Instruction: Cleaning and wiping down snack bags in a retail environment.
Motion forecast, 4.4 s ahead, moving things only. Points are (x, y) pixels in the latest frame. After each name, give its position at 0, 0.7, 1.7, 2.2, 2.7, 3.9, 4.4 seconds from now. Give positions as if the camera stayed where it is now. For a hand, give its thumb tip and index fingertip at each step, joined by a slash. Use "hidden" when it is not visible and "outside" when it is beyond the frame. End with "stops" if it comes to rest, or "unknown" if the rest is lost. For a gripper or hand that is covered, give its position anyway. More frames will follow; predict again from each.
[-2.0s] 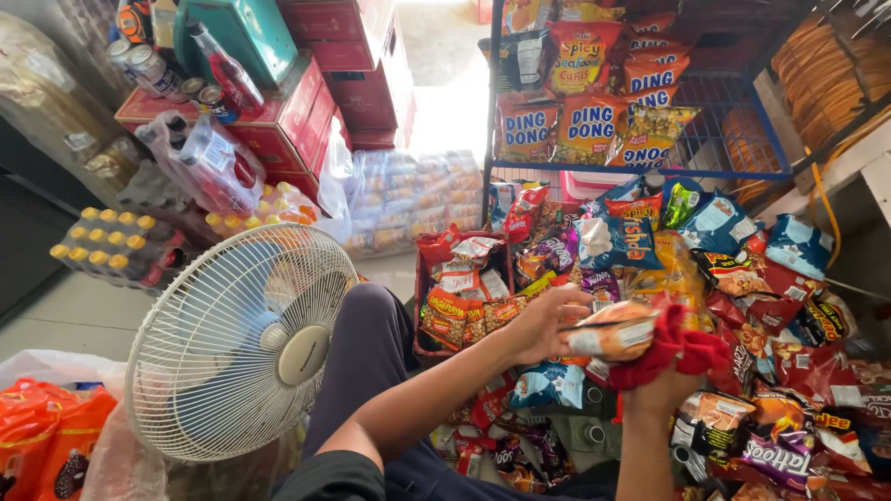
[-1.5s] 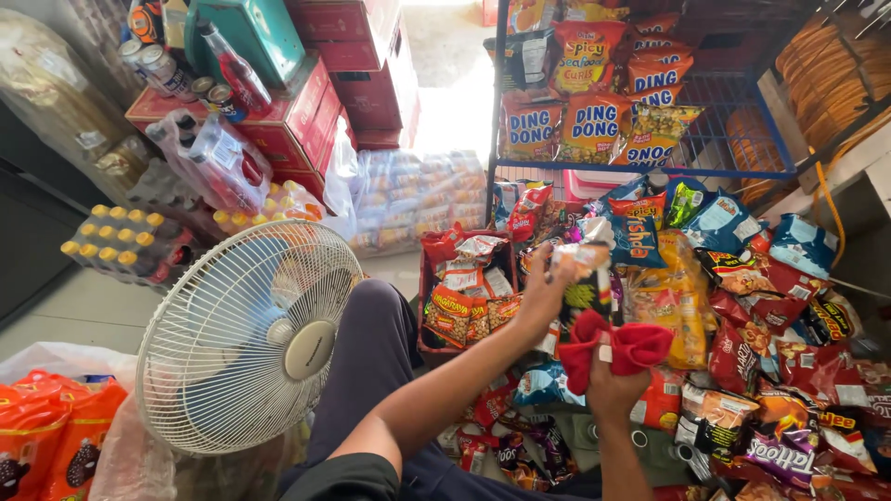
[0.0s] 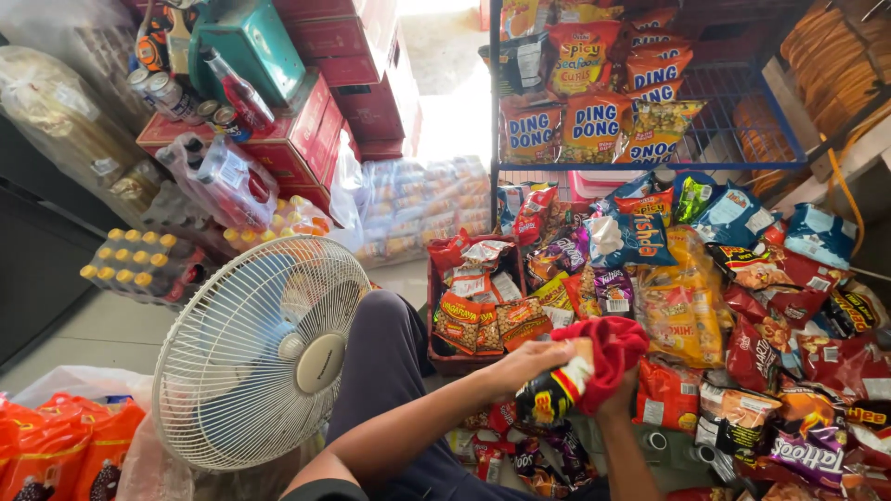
red cloth: (610, 351) (600, 371) (623, 368) (625, 378) (637, 356) (640, 357) (648, 359)
black and orange snack bag: (555, 385) (537, 402) (607, 345) (585, 346) (588, 328) (584, 350) (588, 347)
left hand: (574, 354)/(588, 365) (558, 358)/(572, 372) (603, 342)/(602, 318) (586, 325)/(591, 309) (603, 343)/(574, 295) (587, 324)/(584, 317) (591, 334)/(590, 318)
right hand: (617, 341)/(597, 325) (592, 361)/(597, 357) (629, 351)/(624, 333) (643, 341)/(618, 323) (633, 345)/(633, 332) (636, 344)/(640, 335) (636, 344)/(647, 336)

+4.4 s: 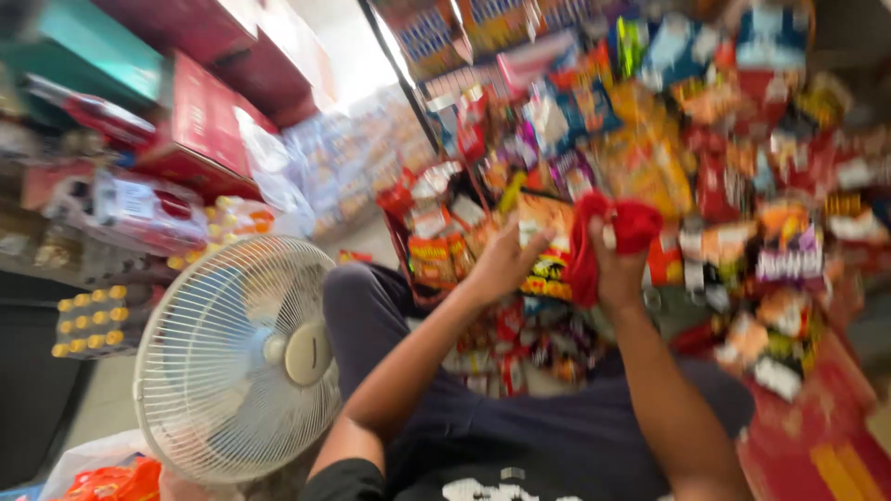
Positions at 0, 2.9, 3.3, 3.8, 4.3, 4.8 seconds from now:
red cloth: (610, 237) (720, 214) (713, 222) (603, 288) (479, 359) (459, 321)
blue Fishda snack bag: (571, 116) (571, 116) (571, 111) (555, 262) (489, 271) (467, 344)
left hand: (546, 234)/(542, 217) (639, 32)/(632, 12) (582, 130)/(579, 76) (546, 230)/(552, 196) (463, 254)/(476, 211) (477, 308)/(495, 262)
right hand: (594, 226)/(603, 214) (756, 216)/(746, 188) (773, 225)/(750, 190) (566, 287)/(608, 232) (448, 372)/(486, 311) (455, 325)/(474, 269)

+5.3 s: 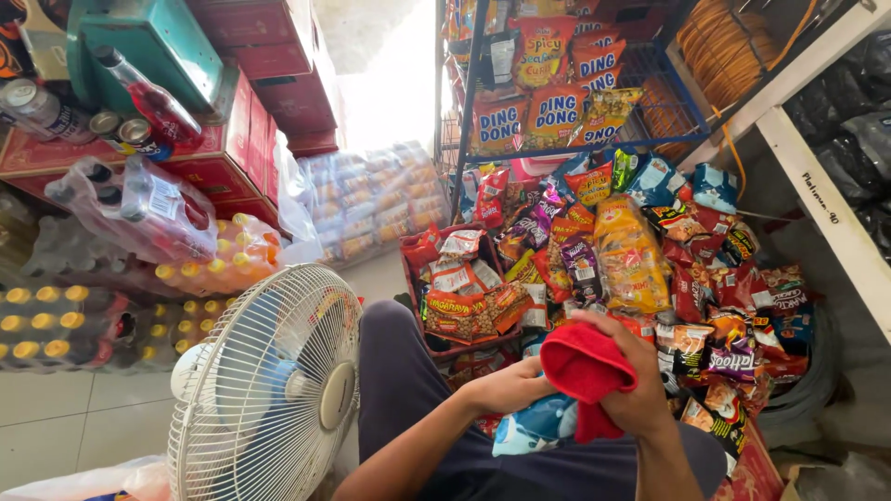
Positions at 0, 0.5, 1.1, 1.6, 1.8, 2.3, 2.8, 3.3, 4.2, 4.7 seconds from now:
red cloth: (588, 370) (655, 343) (619, 363) (583, 361) (624, 374) (576, 375) (568, 368) (619, 344) (587, 382) (641, 343)
blue Fishda snack bag: (537, 422) (563, 334) (554, 344) (551, 339) (541, 330) (568, 337) (572, 336) (567, 374) (571, 332) (562, 383)
left hand: (567, 378)/(585, 365) (568, 339)/(557, 291) (550, 347)/(550, 329) (555, 348)/(549, 330) (522, 321)/(526, 316) (557, 342)/(563, 329) (564, 347)/(573, 331) (560, 348)/(573, 340) (563, 333)/(542, 319) (570, 393)/(542, 368)
right hand: (581, 368)/(580, 315) (682, 337)/(660, 307) (631, 353)/(643, 341) (590, 356)/(608, 329) (640, 363)/(643, 351) (573, 390)/(599, 355) (561, 378)/(598, 345) (625, 338)/(609, 324) (585, 366)/(590, 349) (625, 348)/(629, 341)

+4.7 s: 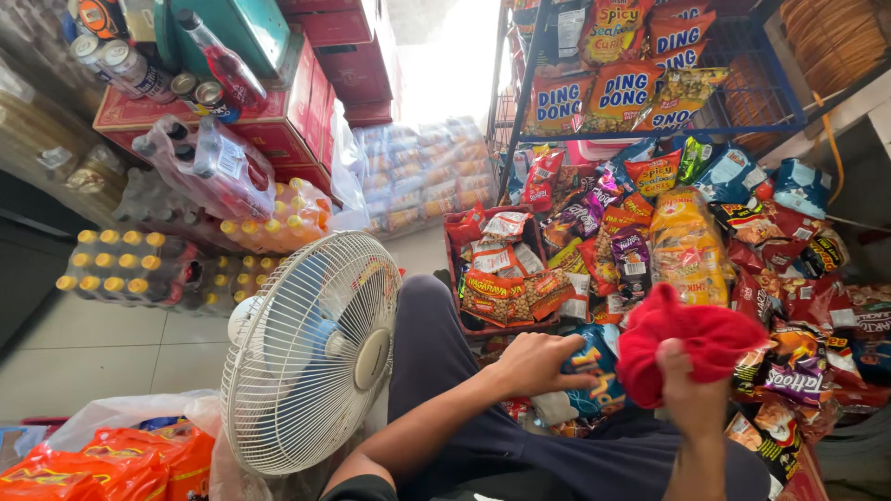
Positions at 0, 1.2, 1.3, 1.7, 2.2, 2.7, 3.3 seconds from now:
red cloth: (682, 342) (722, 358) (626, 341) (673, 338) (620, 331) (660, 331) (712, 303)
blue Fishda snack bag: (589, 373) (608, 351) (587, 364) (594, 350) (580, 342) (625, 307) (633, 335)
left hand: (596, 384)/(569, 354) (594, 368)/(601, 333) (594, 376)/(602, 349) (582, 366)/(591, 337) (592, 339)/(603, 307) (605, 329)/(619, 305) (611, 344)/(628, 324)
right hand: (663, 345)/(669, 339) (689, 348)/(712, 338) (614, 351)/(646, 332) (659, 338)/(672, 332) (599, 341)/(625, 324) (638, 329)/(670, 316) (695, 306)/(702, 294)

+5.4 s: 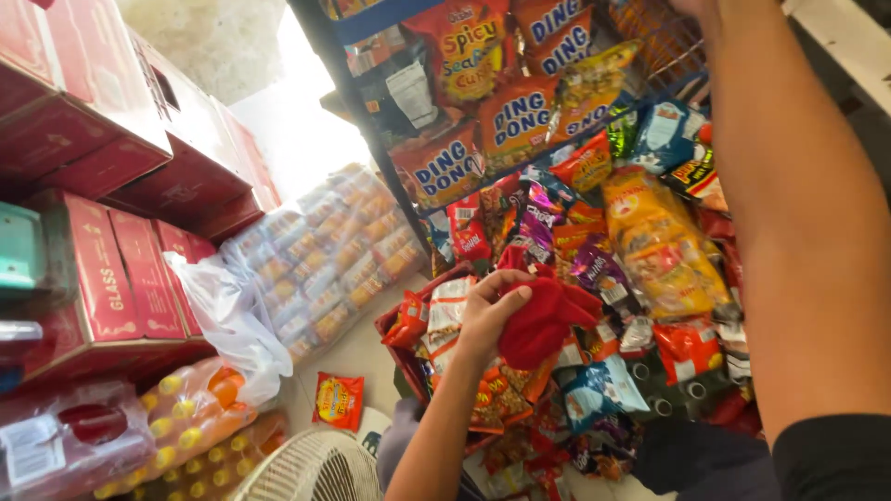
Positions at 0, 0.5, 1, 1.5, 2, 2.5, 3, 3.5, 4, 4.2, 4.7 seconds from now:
red cloth: (546, 315) (522, 297) (528, 299) (641, 419) (857, 434) (725, 408) outside outside outside outside outside
purple Tattoos snack bag: (604, 277) (604, 277) (604, 277) (604, 277) (593, 275) (621, 390) (658, 496) outside outside outside outside
left hand: (525, 290)/(527, 279) (509, 277)/(514, 268) (515, 281)/(515, 265) (614, 390)/(604, 351) (595, 275)/(580, 259) (614, 360)/(611, 341) outside/(590, 475) outside outside/(623, 495) outside/(600, 473) outside

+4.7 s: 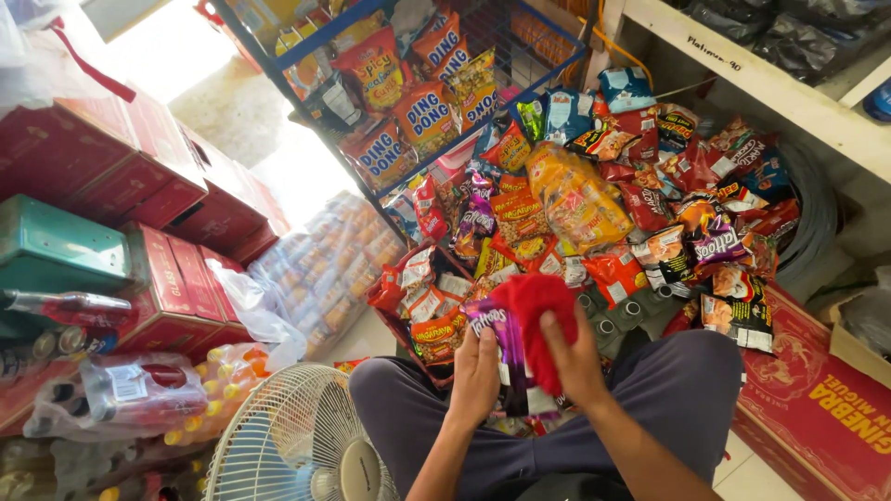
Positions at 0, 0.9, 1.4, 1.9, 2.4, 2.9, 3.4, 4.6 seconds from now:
red cloth: (540, 323) (533, 356) (552, 290) (555, 314) (566, 328) (542, 336) (561, 288) (551, 300)
purple Tattoos snack bag: (507, 355) (504, 320) (537, 380) (521, 361) (515, 342) (496, 315) (528, 363) (524, 361)
left hand: (490, 334)/(501, 332) (491, 307)/(494, 281) (515, 336)/(538, 322) (514, 320)/(534, 306) (492, 311)/(510, 302) (486, 306)/(487, 300) (513, 329)/(527, 327) (519, 358)/(517, 346)
right hand: (546, 317)/(549, 294) (527, 369)/(539, 327) (549, 298)/(549, 279) (552, 325)/(559, 294) (570, 321)/(558, 301) (538, 351)/(542, 329) (546, 290)/(550, 265) (558, 307)/(572, 277)

